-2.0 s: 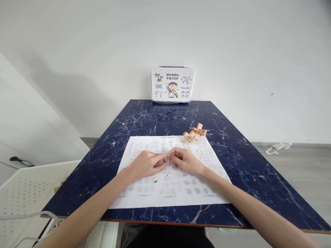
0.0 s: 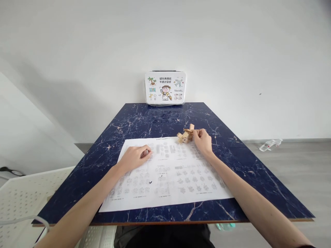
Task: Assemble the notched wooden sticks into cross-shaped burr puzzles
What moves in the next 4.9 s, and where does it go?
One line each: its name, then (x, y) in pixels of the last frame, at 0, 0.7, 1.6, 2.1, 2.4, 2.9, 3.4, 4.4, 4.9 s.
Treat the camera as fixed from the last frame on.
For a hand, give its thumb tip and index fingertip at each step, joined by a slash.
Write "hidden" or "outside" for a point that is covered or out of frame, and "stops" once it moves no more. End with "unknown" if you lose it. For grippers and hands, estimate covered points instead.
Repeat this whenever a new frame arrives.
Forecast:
large brown wooden burr puzzle (slotted sticks): (191, 132) (167, 142) (157, 155) stops
left hand: (151, 153)/(150, 154) (159, 158)/(154, 143) (161, 167)/(158, 146) (161, 167)/(158, 147) (161, 168)/(159, 150) (162, 169)/(158, 148) (160, 169)/(158, 146) (160, 159)/(161, 145) (162, 169)/(159, 144)
right hand: (194, 131)/(197, 136) (174, 145)/(173, 146) (165, 155)/(168, 158) (166, 155)/(165, 157) (166, 156)/(164, 156) (166, 155)/(166, 156) (165, 159)/(164, 161) (161, 164)/(166, 170) (167, 154)/(171, 165)

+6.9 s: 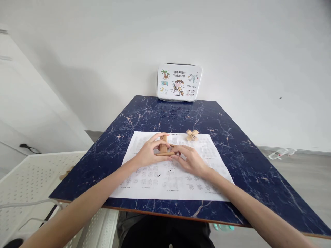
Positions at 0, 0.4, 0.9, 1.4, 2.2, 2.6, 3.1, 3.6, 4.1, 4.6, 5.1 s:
large brown wooden burr puzzle (slotted sticks): (164, 148) (164, 150) (163, 147) (168, 147) (170, 148) (170, 148) (169, 150) (169, 152) (164, 148) (157, 142) (152, 139)
left hand: (172, 158)/(172, 149) (165, 143)/(168, 140) (155, 133)/(156, 132) (165, 144)/(166, 143) (165, 150)/(165, 150) (167, 151)/(165, 146) (164, 144)/(167, 142) (174, 166)/(178, 147) (167, 161)/(173, 146) (160, 151)/(163, 139) (157, 142)/(157, 133)
right hand: (172, 155)/(169, 156) (173, 153)/(172, 154) (172, 152)/(172, 155) (179, 142)/(180, 146) (179, 143)/(180, 148) (178, 144)/(177, 149) (177, 146)/(178, 151) (178, 145)/(178, 148) (176, 147)/(177, 150) (176, 148)/(177, 152) (177, 149)/(179, 153)

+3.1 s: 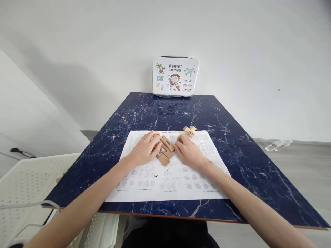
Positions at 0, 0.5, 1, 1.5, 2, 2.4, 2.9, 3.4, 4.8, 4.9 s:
large brown wooden burr puzzle (slotted sticks): (165, 150) (166, 152) (160, 148) (153, 142) (148, 139) (145, 136) (144, 136) (133, 135) (135, 138) (135, 138)
small pale wooden burr puzzle (notched sticks): (190, 132) (190, 132) (190, 132) (190, 132) (190, 132) (190, 132) (189, 133) (188, 134) (166, 151) (165, 153)
left hand: (161, 144)/(163, 141) (171, 166)/(174, 146) (164, 161)/(170, 145) (157, 151)/(159, 138) (153, 142)/(153, 132) (150, 139)/(148, 130) (150, 139)/(148, 129) (150, 141)/(152, 135) (169, 167)/(168, 143) (169, 164)/(168, 147)
right hand: (174, 145)/(175, 150) (175, 144)/(175, 147) (173, 146)/(174, 149) (173, 147)/(174, 151) (174, 148)/(176, 152) (177, 146)/(179, 151) (186, 136)/(189, 126) (185, 139)/(186, 130) (170, 154)/(169, 153) (169, 155)/(168, 153)

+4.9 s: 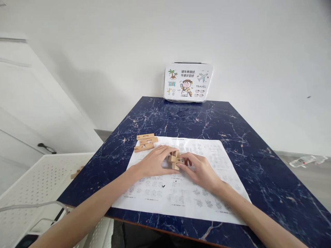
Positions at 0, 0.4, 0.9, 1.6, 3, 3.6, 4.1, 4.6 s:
small pale wooden burr puzzle (notched sticks): (175, 160) (176, 161) (175, 161) (176, 158) (176, 153) (176, 154) (180, 150) (177, 149)
left hand: (179, 173)/(178, 154) (179, 173)/(178, 155) (178, 173)/(179, 154) (178, 171)/(179, 150) (173, 156)/(173, 146) (176, 162)/(176, 164) (176, 160)/(175, 163) (172, 155)/(169, 155)
right hand: (180, 164)/(179, 161) (181, 164)/(181, 164) (181, 164)/(181, 164) (183, 163)/(183, 161) (182, 158)/(185, 158) (182, 154)/(188, 160) (187, 149)/(195, 162) (191, 147)/(197, 158)

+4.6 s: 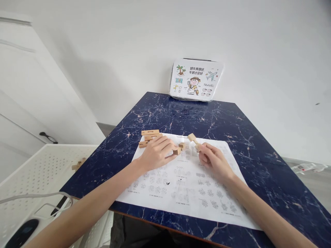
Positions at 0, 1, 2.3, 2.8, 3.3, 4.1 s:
large brown wooden burr puzzle (slotted sticks): (151, 137) (151, 137) (156, 136) (145, 152) (167, 179) (183, 183)
small pale wooden burr puzzle (notched sticks): (184, 146) (177, 146) (166, 144) stops
left hand: (178, 152)/(176, 152) (180, 158)/(182, 142) (155, 139)/(157, 130) (142, 160)/(146, 143) (164, 191)/(170, 169) (181, 189)/(179, 165)
right hand: (199, 145)/(204, 157) (185, 161)/(179, 148) (185, 175)/(182, 156) (195, 193)/(196, 168) (197, 191)/(195, 169) (204, 195)/(203, 175)

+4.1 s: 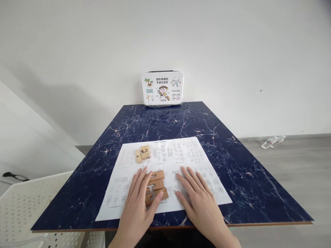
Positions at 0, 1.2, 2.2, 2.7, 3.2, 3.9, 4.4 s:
large brown wooden burr puzzle (slotted sticks): (156, 187) (152, 189) (150, 190) (150, 192) (151, 193) (150, 190) (148, 192)
left hand: (158, 192)/(152, 171) (155, 199)/(148, 176) (153, 200)/(148, 177) (153, 200)/(151, 180) (153, 201)/(152, 185) (152, 197)/(152, 182) (151, 198)/(152, 183)

